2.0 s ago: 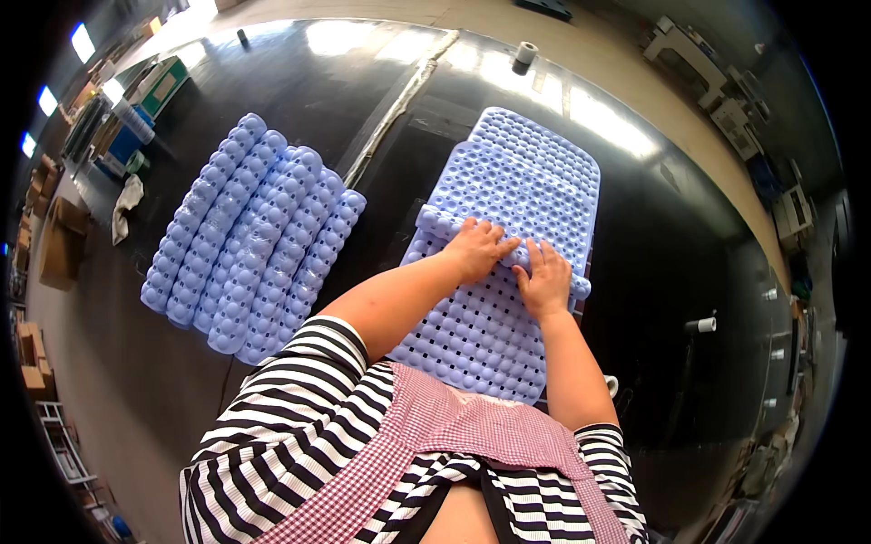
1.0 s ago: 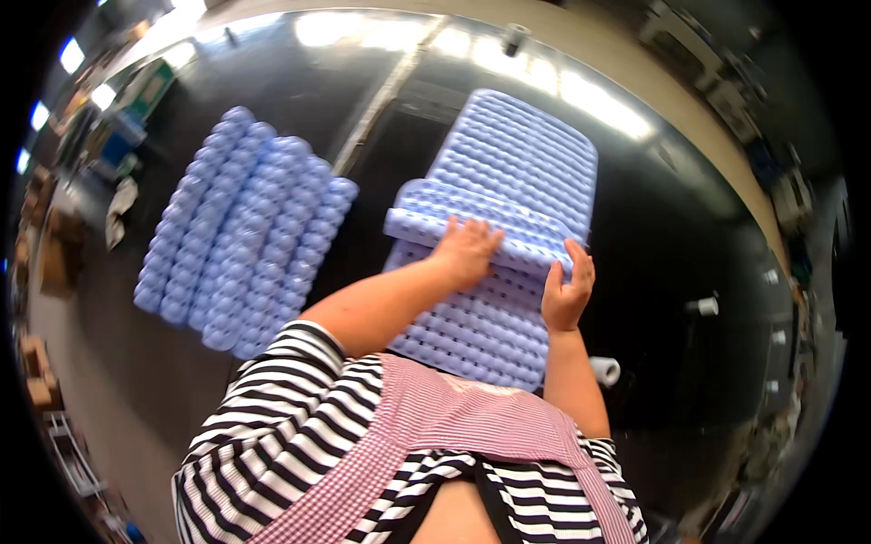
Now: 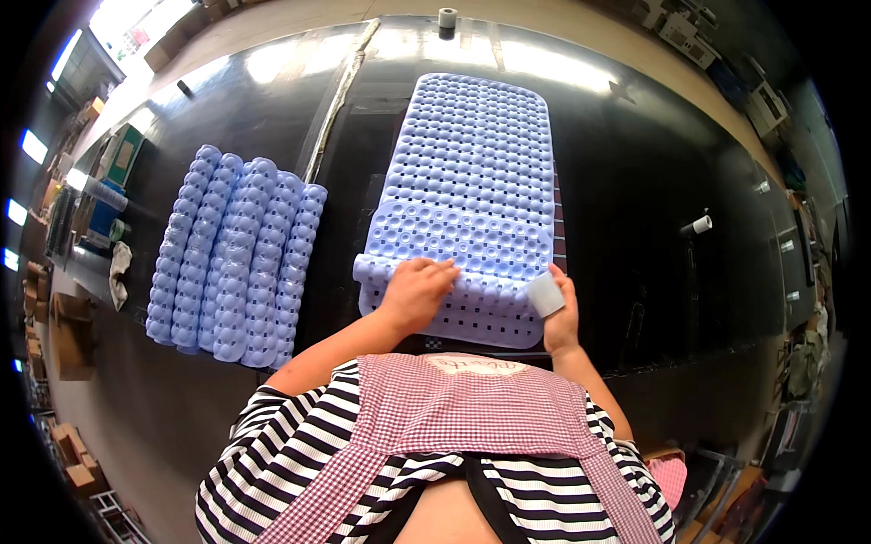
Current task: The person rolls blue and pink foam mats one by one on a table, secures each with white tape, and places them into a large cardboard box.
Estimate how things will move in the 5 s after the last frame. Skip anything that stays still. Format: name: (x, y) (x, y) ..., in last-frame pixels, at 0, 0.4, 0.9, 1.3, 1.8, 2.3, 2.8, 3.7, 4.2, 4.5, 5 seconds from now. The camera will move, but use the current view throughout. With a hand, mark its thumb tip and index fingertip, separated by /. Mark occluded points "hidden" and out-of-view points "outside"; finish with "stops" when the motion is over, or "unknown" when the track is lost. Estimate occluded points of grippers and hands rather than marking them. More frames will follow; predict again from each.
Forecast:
blue bubble mat: (460, 269) (453, 277) (454, 274) (454, 264) (454, 273) (452, 256) (460, 213) (465, 249) (471, 198) (474, 174) (471, 161)
white tape roll: (546, 294) (549, 298) (549, 287) (478, 264) (454, 318) (456, 267) (465, 252) (473, 290) (486, 174) (487, 142) (487, 260)
left hand: (439, 292)/(454, 270) (373, 282)/(357, 255) (431, 317)/(448, 293) (443, 290)/(440, 253) (464, 258)/(459, 252) (419, 274)/(424, 263) (437, 233)/(445, 190) (446, 260)/(446, 241) (451, 235)/(461, 218) (459, 201)/(467, 164) (470, 174)/(460, 152)
right hand: (556, 284)/(546, 280) (558, 290)/(547, 281) (550, 281)/(549, 269) (473, 257)/(464, 257) (446, 307)/(474, 243) (452, 266)/(464, 220) (459, 255)/(456, 227) (465, 294)/(463, 266) (481, 175)/(476, 175) (483, 142)/(480, 142) (478, 243)/(464, 250)

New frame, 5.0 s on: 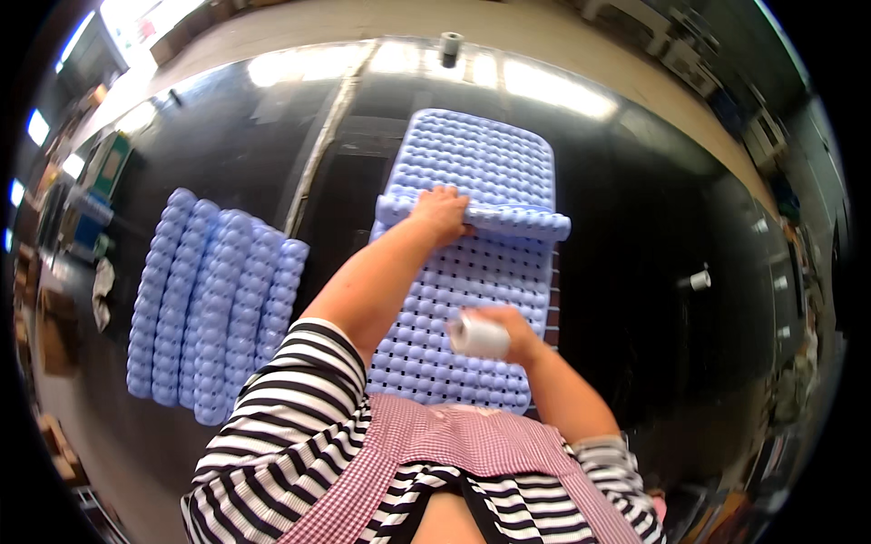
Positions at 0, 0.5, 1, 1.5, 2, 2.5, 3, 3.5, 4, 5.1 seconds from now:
blue bubble mat: (474, 218) (206, 260) (192, 301) stops
blue bubble mat: (470, 254) (470, 254) (470, 254) (464, 263) (474, 296) (570, 149) (491, 229) (470, 267) (474, 258) (471, 256)
white tape roll: (480, 337) (619, 380) stops
left hand: (471, 232)/(463, 205) (212, 298)/(185, 274) (311, 346)/(301, 321) (357, 353)/(349, 335) (363, 256)/(376, 250) unknown
right hand: (473, 315)/(458, 318) (625, 377)/(620, 378) (546, 386)/(555, 368) (526, 382)/(545, 360) (578, 319)/(573, 306) unknown

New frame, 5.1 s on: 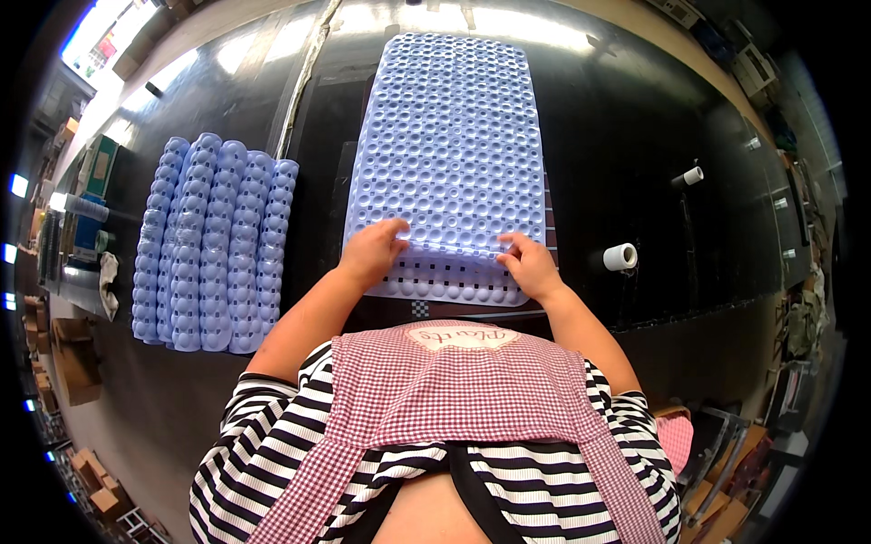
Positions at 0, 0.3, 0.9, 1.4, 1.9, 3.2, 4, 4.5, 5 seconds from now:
blue bubble mat: (449, 150) (450, 151) (448, 142) (451, 138) (456, 147) (444, 157) (446, 220) (452, 168) (456, 173)
left hand: (405, 245)/(403, 239) (406, 252)/(399, 247) (410, 241)/(417, 232) (457, 174)/(441, 142) (444, 173)/(445, 155) (470, 165)/(466, 150) (447, 280)/(461, 245) (478, 191)/(477, 149) (459, 197)/(481, 170)
right hand: (499, 260)/(500, 255) (498, 264)/(504, 257) (505, 254)/(498, 240) (488, 190)/(501, 151) (486, 184)/(488, 165) (475, 205)/(479, 167) (471, 267)/(471, 237) (482, 204)/(482, 183) (633, 258)/(636, 238)

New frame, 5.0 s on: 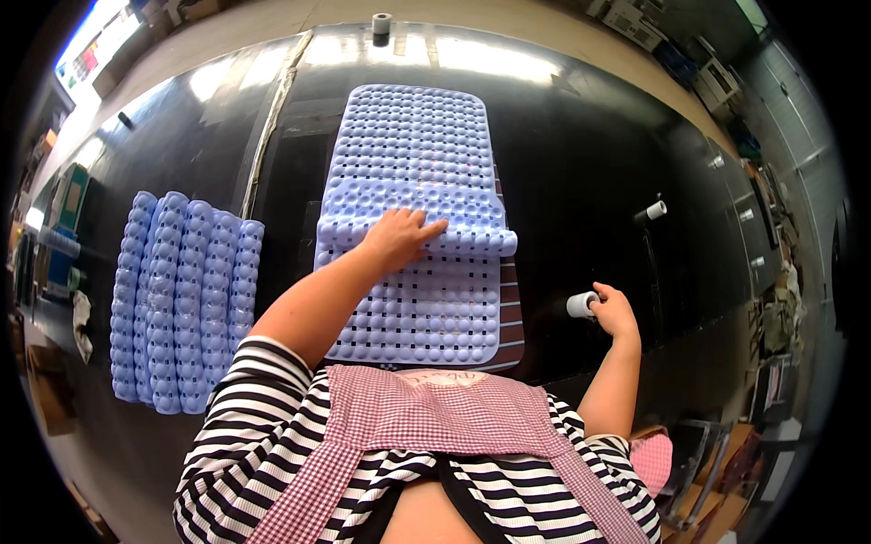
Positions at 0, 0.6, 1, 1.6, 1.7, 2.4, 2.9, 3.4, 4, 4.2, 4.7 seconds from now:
blue bubble mat: (418, 231) (409, 304) (410, 304) (406, 305) (405, 305) (406, 305) stops
white tape roll: (582, 305) (568, 281) (442, 302) (439, 309) (436, 307) stops
left hand: (422, 254)/(443, 227) (423, 333)/(442, 305) (417, 329)/(419, 317) (331, 283)/(319, 278) (322, 276)/(315, 270) (326, 272)/(318, 264) (342, 255)/(326, 259) (321, 265)/(324, 262) (334, 268)/(326, 273) (332, 257)/(323, 270) (336, 250)/(333, 256)
right hand: (595, 301)/(598, 281) (572, 281)/(570, 273) (439, 297)/(441, 289) (432, 305)/(437, 294) (433, 302)/(435, 295) (431, 305)/(434, 294) stops

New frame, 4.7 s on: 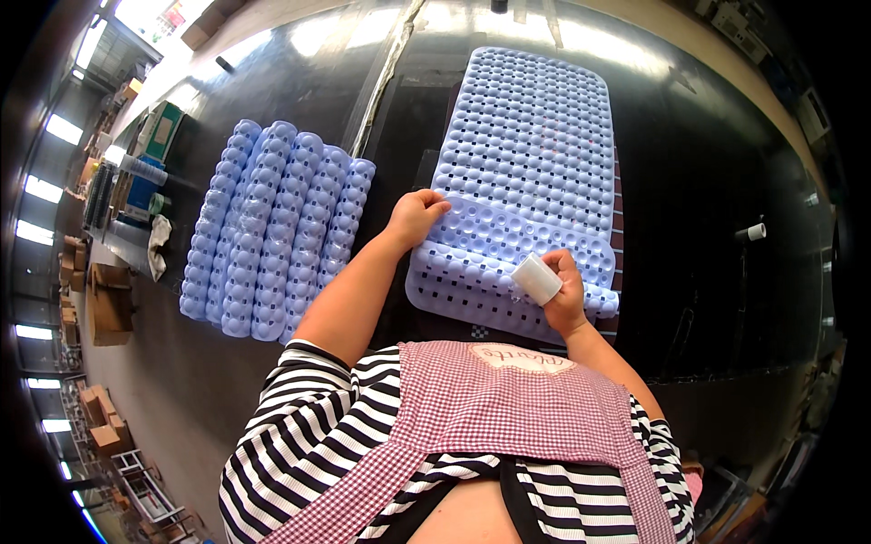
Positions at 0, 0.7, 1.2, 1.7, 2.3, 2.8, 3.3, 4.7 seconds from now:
white tape roll: (536, 279) (537, 279) (536, 278) (538, 278) (548, 269) (523, 331) (548, 244) (531, 314)
left hand: (447, 202)/(443, 208) (443, 189)/(440, 211) (446, 186)/(438, 204) (446, 196)/(434, 211) (517, 284)/(535, 273) (529, 250)/(527, 245) (489, 277)/(502, 251) (505, 256)/(501, 242)
right hand: (533, 274)/(538, 265) (531, 273)/(538, 265) (530, 271)/(537, 263) (530, 271)/(537, 263) (539, 256)/(537, 256) (503, 318)/(559, 244) (536, 234)/(543, 208) (520, 315)/(521, 284)

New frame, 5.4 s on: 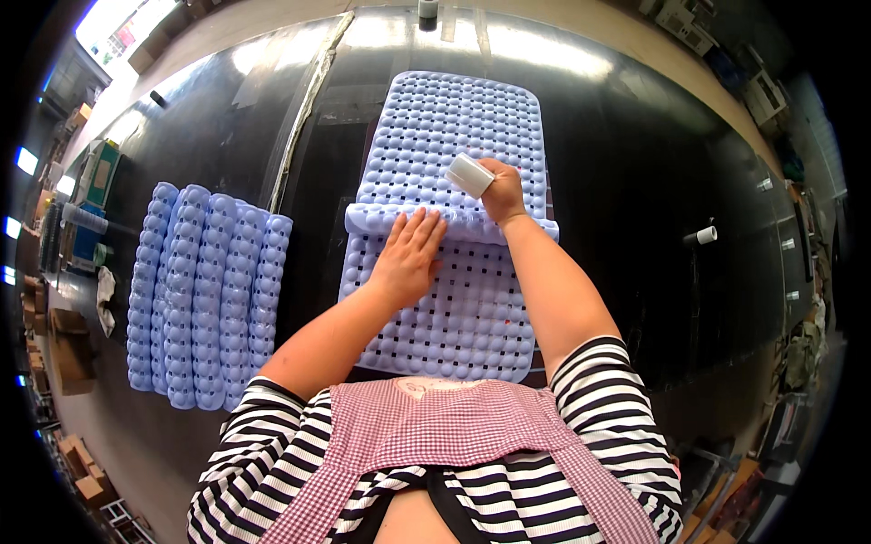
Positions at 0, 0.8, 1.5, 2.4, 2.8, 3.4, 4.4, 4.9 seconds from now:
blue bubble mat: (452, 223) (423, 200) (158, 297) stops
blue bubble mat: (446, 196) (446, 196) (446, 196) (453, 227) (472, 297) (459, 247) (466, 247) (461, 255)
white tape roll: (470, 175) (573, 314) (629, 335) (631, 342) stops
left hand: (435, 264)/(442, 226) (430, 215)/(416, 185) (189, 296)/(171, 276) (351, 293)/(348, 294) unknown
right hand: (465, 173)/(460, 175) (583, 302)/(575, 295) (637, 325)/(632, 326) (535, 310)/(530, 303) (828, 316)/(834, 253) (567, 255)/(563, 236) (534, 370)/(544, 334) (502, 384)/(502, 371)

